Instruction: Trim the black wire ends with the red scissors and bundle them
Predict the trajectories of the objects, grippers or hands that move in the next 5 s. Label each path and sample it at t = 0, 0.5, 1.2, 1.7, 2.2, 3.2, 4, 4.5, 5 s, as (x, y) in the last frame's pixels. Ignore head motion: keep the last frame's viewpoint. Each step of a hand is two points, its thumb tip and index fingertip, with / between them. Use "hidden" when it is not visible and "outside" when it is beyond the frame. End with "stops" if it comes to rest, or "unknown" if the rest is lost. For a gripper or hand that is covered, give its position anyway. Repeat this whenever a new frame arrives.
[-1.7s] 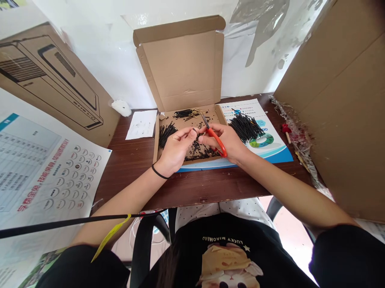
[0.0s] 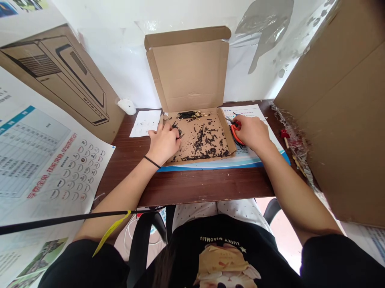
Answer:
red-handled scissors: (235, 130) (230, 126) (214, 142) (218, 136) (218, 137) (212, 143) (214, 142) stops
short black wire: hidden hidden (201, 139) (198, 130) (198, 131) (199, 133) stops
left hand: (179, 139)/(179, 140) (177, 139)/(177, 142) (200, 139)/(200, 141) (198, 129)/(198, 129) (202, 134)/(200, 134) stops
right hand: (235, 127)/(234, 123) (227, 123)/(225, 119) (205, 142)/(203, 136) (202, 140)/(205, 134) (205, 135)/(206, 131) (200, 141)/(203, 138) (202, 137)/(209, 141) (201, 140)/(206, 139) (203, 137)/(208, 137)

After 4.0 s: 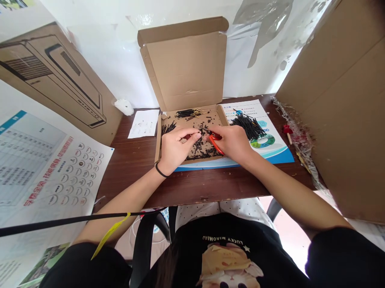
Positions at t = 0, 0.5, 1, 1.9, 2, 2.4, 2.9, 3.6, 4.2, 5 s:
left hand: (201, 134)/(200, 135) (200, 133)/(201, 134) (200, 132)/(201, 134) (200, 133)/(201, 139) (200, 131)/(202, 137) (196, 128)/(198, 129) (202, 132)/(201, 133) stops
right hand: (201, 136)/(209, 140) (200, 139)/(206, 138) (202, 136)/(208, 135) (202, 139)/(208, 140) (201, 137)/(210, 141) (198, 143)/(201, 134) (197, 144)/(202, 136) (202, 139)/(205, 136) (200, 139)/(204, 138) (201, 136)/(210, 141)

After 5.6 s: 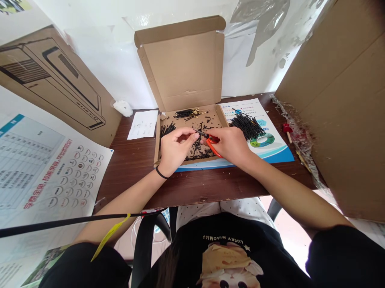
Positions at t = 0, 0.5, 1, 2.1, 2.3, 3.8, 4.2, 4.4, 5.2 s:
right hand: (198, 139)/(209, 144) (199, 136)/(213, 143) (197, 140)/(203, 139) (199, 140)/(205, 142) (201, 141)/(208, 144) (195, 146)/(199, 136) (194, 147)/(200, 138) (194, 147)/(202, 140) (201, 140)/(204, 138)

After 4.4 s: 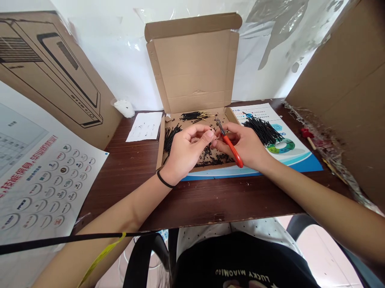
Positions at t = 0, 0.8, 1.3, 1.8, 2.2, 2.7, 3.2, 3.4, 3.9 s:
red-handled scissors: (229, 142) (228, 145) (235, 138) (234, 139) (234, 137) (255, 123) (251, 130) (250, 129) (251, 123)
left hand: (217, 131)/(212, 134) (214, 132)/(213, 133) (217, 130)/(214, 132) (215, 130)/(216, 133) (211, 131)/(212, 135) (189, 138)/(195, 138) (173, 137)/(175, 134) (180, 141)/(176, 142) (179, 128)/(179, 131)
right hand: (208, 148)/(217, 142) (215, 141)/(218, 139) (212, 138)/(220, 140) (212, 148)/(216, 136) (214, 146)/(217, 134) (233, 127)/(236, 119) (253, 127)/(250, 125) (248, 127)/(248, 126) (247, 118)/(246, 115)

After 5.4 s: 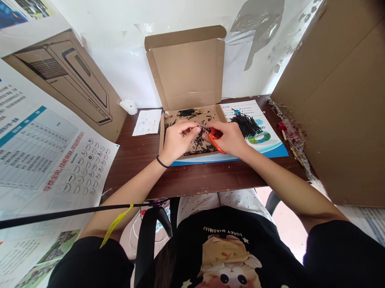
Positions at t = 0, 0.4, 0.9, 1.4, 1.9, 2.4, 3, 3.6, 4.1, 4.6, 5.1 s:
red-handled scissors: (213, 138) (212, 137) (212, 138) (215, 136) (215, 137) (214, 137) (213, 137) (220, 129) stops
short black wire: (199, 127) (199, 128) (198, 129) (198, 128) (198, 130) (198, 132) (198, 143) (201, 145) (202, 148) (201, 147) (205, 134)
left hand: (203, 128)/(202, 128) (202, 129)/(202, 131) (202, 130)/(202, 133) (200, 125)/(203, 128) (201, 125)/(203, 130) (203, 126)/(203, 130) (202, 126)/(203, 130) (206, 132)/(205, 142) (206, 131)/(208, 143) (206, 133)/(208, 143) (209, 134)/(209, 142)
right hand: (203, 136)/(204, 133) (201, 138)/(204, 133) (204, 136)/(207, 134) (200, 134)/(215, 140) (200, 135)/(217, 139) (200, 136)/(218, 139) (198, 139)/(207, 140) (202, 133)/(205, 122) (203, 132)/(204, 124) (203, 134)/(204, 124) (205, 131)/(206, 120)

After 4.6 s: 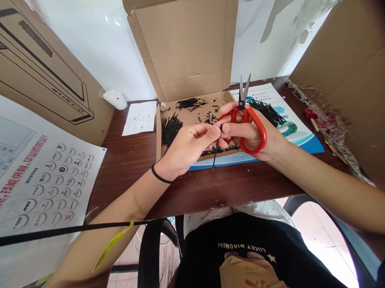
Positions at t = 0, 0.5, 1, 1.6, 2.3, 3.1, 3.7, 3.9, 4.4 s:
red-handled scissors: (245, 118) (247, 119) (246, 119) (227, 133) (233, 128) (232, 130) (233, 133) (232, 132) (230, 132)
short black wire: (217, 147) (221, 128) (219, 135) (204, 129) (211, 123) (208, 116) (210, 119) stops
left hand: (224, 126)/(224, 141) (229, 128)/(225, 139) (229, 129)/(226, 140) (207, 106)/(207, 119) (214, 116)/(214, 123) (211, 116)/(209, 117) (213, 117)/(214, 118) stops
right hand: (220, 128)/(218, 114) (222, 124)/(219, 108) (222, 125)/(227, 113) (217, 135)/(216, 119) (213, 129)/(216, 125) (213, 129)/(214, 130) (213, 135)/(216, 135) stops

